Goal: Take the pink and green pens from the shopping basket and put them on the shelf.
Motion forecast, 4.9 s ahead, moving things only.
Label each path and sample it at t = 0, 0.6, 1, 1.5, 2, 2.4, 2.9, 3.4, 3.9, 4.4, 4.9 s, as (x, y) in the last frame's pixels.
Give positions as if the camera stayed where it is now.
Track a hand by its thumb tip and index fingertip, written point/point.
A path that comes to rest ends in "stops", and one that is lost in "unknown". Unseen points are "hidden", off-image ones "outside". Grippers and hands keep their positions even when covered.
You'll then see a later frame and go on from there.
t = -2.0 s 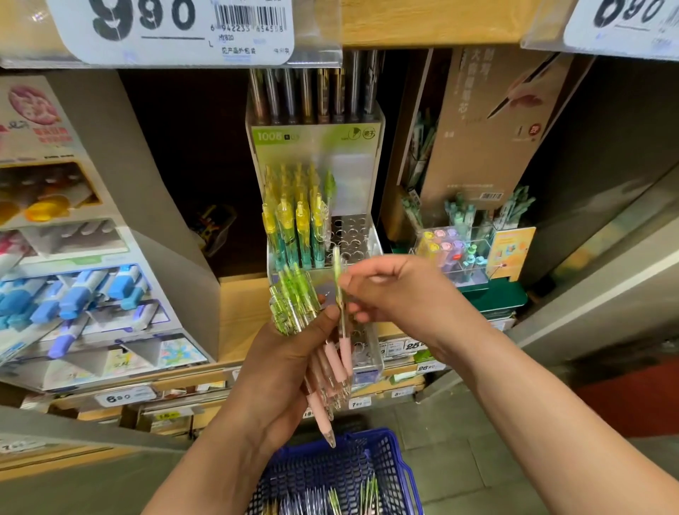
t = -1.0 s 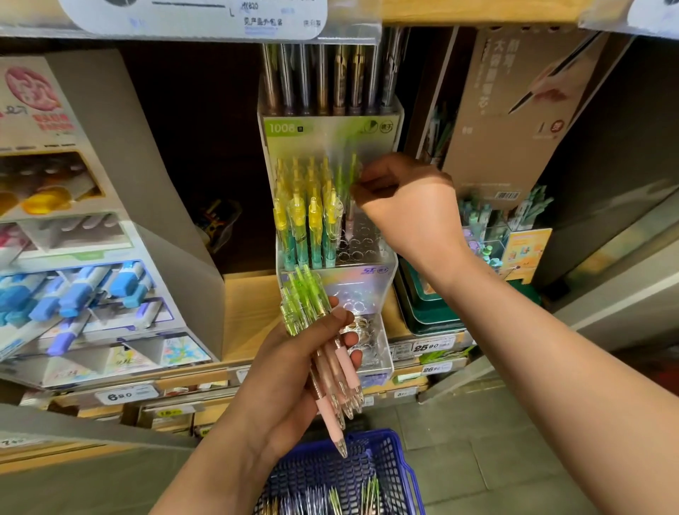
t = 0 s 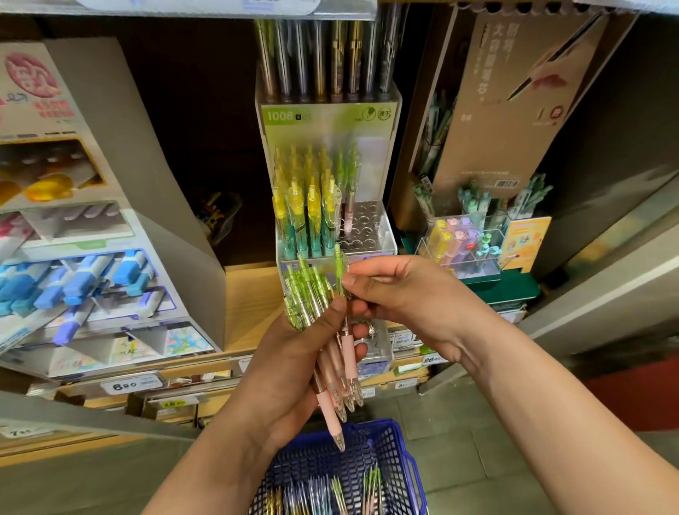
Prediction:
bunch of pink and green pens: (320, 348) (327, 349) (330, 349) (330, 347) (331, 352) (333, 351) (335, 341) (334, 341) (333, 350) stops
pink and green pen: (345, 316) (395, 146) (368, 179) (366, 190) (366, 190) (366, 190) (366, 190) (366, 190) (366, 190) (366, 190) hidden
pink and green pen: hidden hidden hidden hidden (349, 333) (401, 176) (385, 177) (378, 193) (378, 193) hidden hidden
pink and green pen: hidden hidden hidden hidden hidden hidden hidden hidden (351, 318) (384, 182) (351, 178)
left hand: (341, 303)/(355, 303) (349, 307)/(356, 302) (348, 308)/(356, 303) (352, 312)/(361, 307) (351, 313)/(364, 308) (352, 304)/(359, 303) (356, 296)/(367, 298) (355, 298)/(366, 308) (352, 301)/(372, 301) (349, 299)/(360, 303) (349, 298)/(361, 302)
right hand: (347, 285)/(341, 282) (408, 134)/(408, 127) (375, 167)/(375, 159) (365, 228)/(371, 238) (344, 288)/(345, 293) (424, 156)/(421, 143) (395, 156)/(393, 147) (393, 192)/(391, 190) (344, 277)/(345, 276) (402, 164)/(406, 154) (361, 162)/(361, 153)

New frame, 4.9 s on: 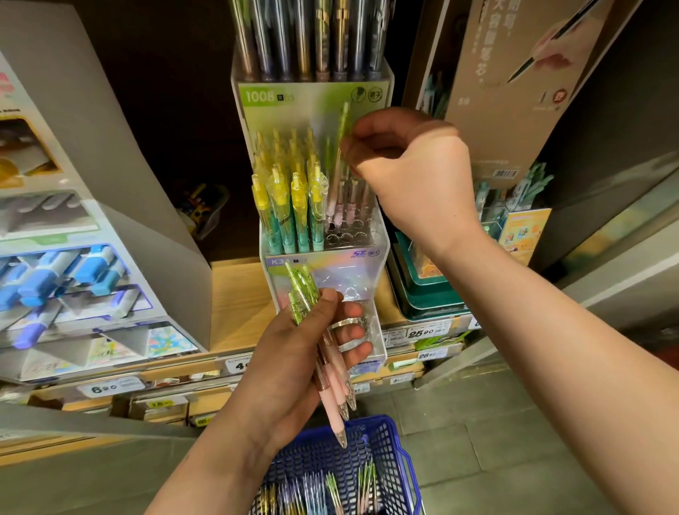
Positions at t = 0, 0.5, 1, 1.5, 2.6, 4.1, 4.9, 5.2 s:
bunch of pink and green pens: (323, 350) (311, 350) (313, 355) (313, 366) (322, 356) (320, 362) (324, 362) (326, 361)
pink and green pen: (338, 165) (332, 199) (327, 194) (327, 194) hidden hidden hidden hidden
pink and green pen: hidden hidden (317, 337) (323, 327) (356, 157) (342, 194) stops
pink and green pen: hidden hidden hidden hidden hidden (349, 281) (359, 188) (356, 191)
left hand: (337, 296)/(350, 300) (327, 296)/(338, 300) (338, 308)/(353, 299) (341, 311)/(348, 321) (338, 306)/(345, 299) (341, 309)/(359, 307) (340, 304)/(349, 301) (349, 299)/(355, 304)
right hand: (350, 148)/(349, 138) (346, 184)/(342, 180) (298, 295)/(309, 288) (310, 281)/(316, 276) (367, 129)/(370, 122) (352, 240)/(352, 236) (370, 164)/(365, 148) (368, 189)/(372, 183)

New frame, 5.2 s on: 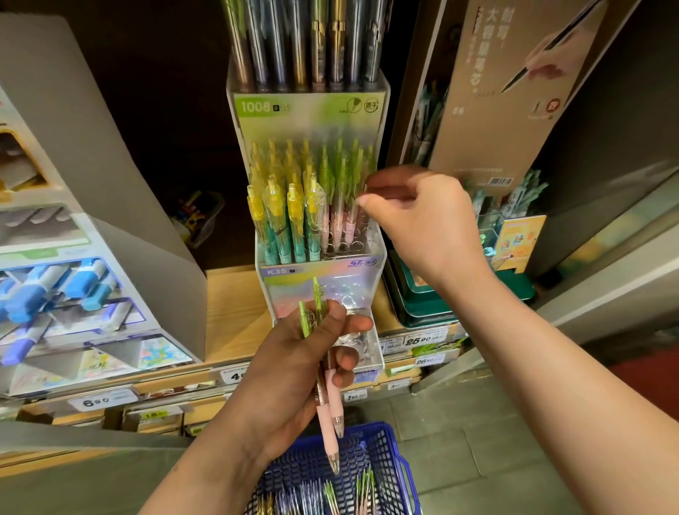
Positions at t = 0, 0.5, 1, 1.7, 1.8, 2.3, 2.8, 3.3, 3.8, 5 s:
bunch of pink and green pens: (323, 374) (324, 388) hidden hidden hidden hidden hidden hidden hidden hidden
pink and green pen: (329, 359) (338, 363) (374, 231) (370, 200) (368, 200) (365, 204) (365, 204) (365, 204) hidden hidden
pink and green pen: (320, 389) (322, 393) (325, 389) (324, 390) (324, 389) (318, 372) (328, 320) (343, 173) (329, 211) hidden
left hand: (346, 311)/(352, 315) (366, 337)/(375, 338) (348, 307)/(365, 319) (323, 304)/(341, 312) (317, 301)/(343, 307) (312, 295)/(345, 292) (310, 285)/(349, 288) (303, 291)/(339, 308) (301, 295)/(337, 312) (274, 439)/(304, 458)
right hand: (364, 199)/(368, 193) (336, 304)/(338, 308) (402, 184)/(395, 184) (391, 176)/(380, 167) (388, 177)/(379, 170) (322, 304)/(318, 300) (338, 274)/(336, 270) (359, 157)/(355, 140) (333, 194)/(341, 199) (352, 453)/(342, 440)

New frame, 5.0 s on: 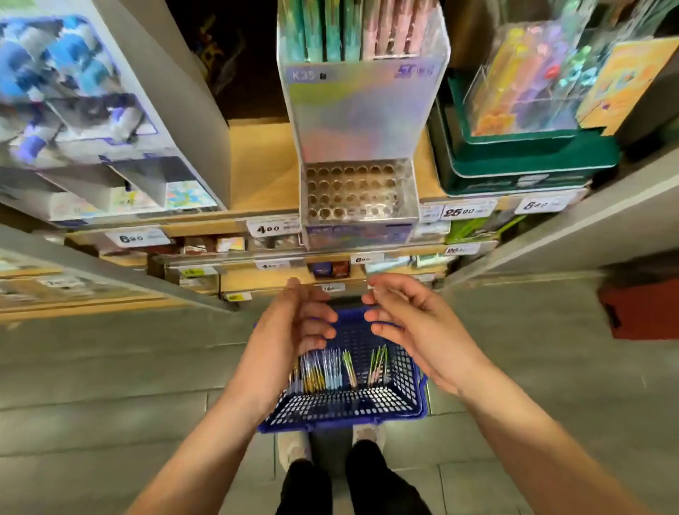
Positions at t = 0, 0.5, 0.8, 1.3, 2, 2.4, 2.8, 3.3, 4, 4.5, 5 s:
pink and green pen: (348, 367) (348, 367) (348, 367) (348, 367) (344, 369) (320, 367) (314, 368) (312, 368) (314, 368) (309, 369) (308, 369)
pink and green pen: hidden hidden hidden hidden (352, 377) (352, 377) (352, 377) (346, 366) (318, 370) (313, 373) (312, 373)
left hand: (298, 279)/(327, 303) (305, 361)/(316, 369) (316, 355)/(326, 363) (320, 353)/(327, 362) (324, 351)/(329, 353) (324, 355)/(330, 357) (321, 356)/(324, 358) stops
right hand: (376, 297)/(366, 287) (359, 366)/(357, 362) (353, 366)/(354, 363) (340, 364)/(355, 363) (343, 361)/(342, 357) (330, 359)/(330, 359) (347, 362)/(352, 354) (344, 353)/(343, 351) (325, 355)/(323, 347) (342, 365)/(344, 347) (339, 354)/(339, 343)

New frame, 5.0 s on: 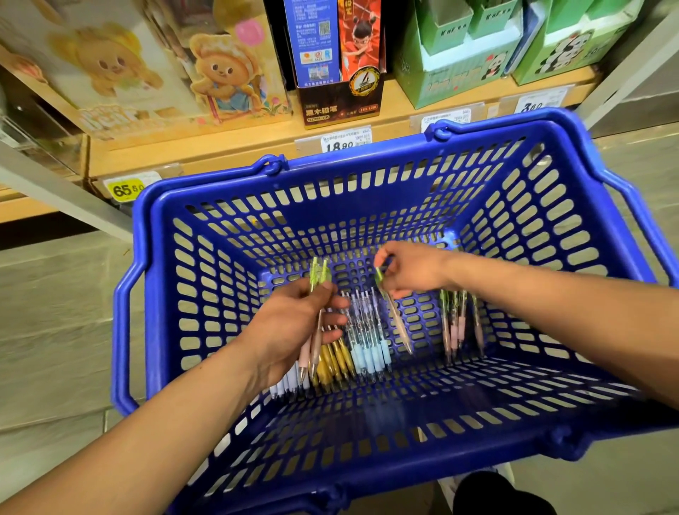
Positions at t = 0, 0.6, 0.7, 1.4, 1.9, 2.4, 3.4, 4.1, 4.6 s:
pink and green pen: (394, 310) (337, 324) hidden hidden hidden hidden hidden hidden hidden
pink and green pen: (446, 324) (446, 324) (446, 324) (424, 335) (382, 334) hidden hidden hidden hidden
pink and green pen: (454, 321) (454, 321) (454, 321) (454, 321) (454, 321) (454, 321) (433, 335) (367, 328) hidden
bunch of pink and green pens: hidden (327, 323) (328, 324) (327, 327) (331, 325) (334, 325) (327, 325) (346, 329) (337, 332)
left hand: (330, 283)/(337, 288) (352, 290)/(353, 291) (353, 301)/(352, 295) (352, 305)/(350, 298) (355, 297)/(351, 297) (367, 307)/(354, 300) (354, 308)/(352, 309) (364, 303)/(361, 306) (363, 301)/(354, 299)
right hand: (379, 288)/(372, 267) (367, 280)/(363, 278) (401, 277)/(410, 278) (430, 300)/(428, 281) (370, 279)/(370, 278) (373, 261)/(373, 273) (453, 301)/(437, 303) (346, 288)/(373, 299) (434, 278)/(456, 279)

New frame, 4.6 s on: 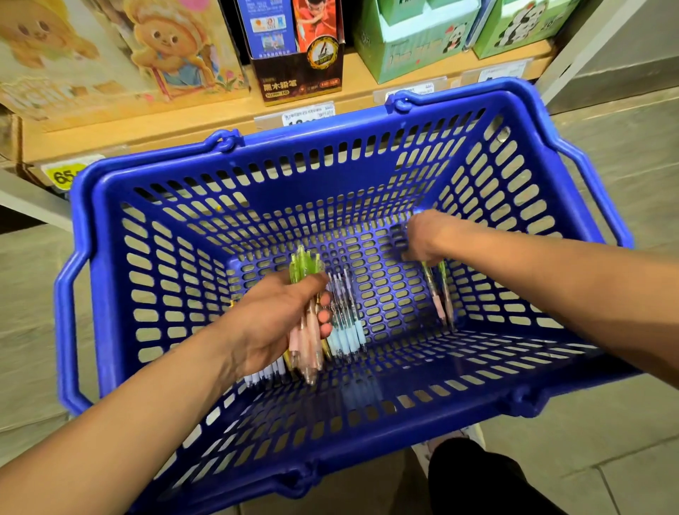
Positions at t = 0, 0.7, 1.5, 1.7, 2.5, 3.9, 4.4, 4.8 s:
pink and green pen: (434, 291) (319, 286) (296, 292) (298, 289) hidden hidden hidden hidden
pink and green pen: (447, 295) (447, 295) (447, 295) (434, 295) (303, 243) hidden hidden hidden
bunch of pink and green pens: (307, 314) (291, 306) (287, 308) (288, 307) (272, 291) hidden hidden hidden
left hand: (331, 281)/(324, 280) (314, 266)/(311, 277) (324, 272)/(279, 260) (321, 273)/(298, 270) (286, 247)/(293, 256) unknown
right hand: (405, 256)/(426, 256) (304, 258)/(316, 266) (429, 262)/(434, 268) (435, 260)/(437, 264) (321, 251)/(312, 251) unknown

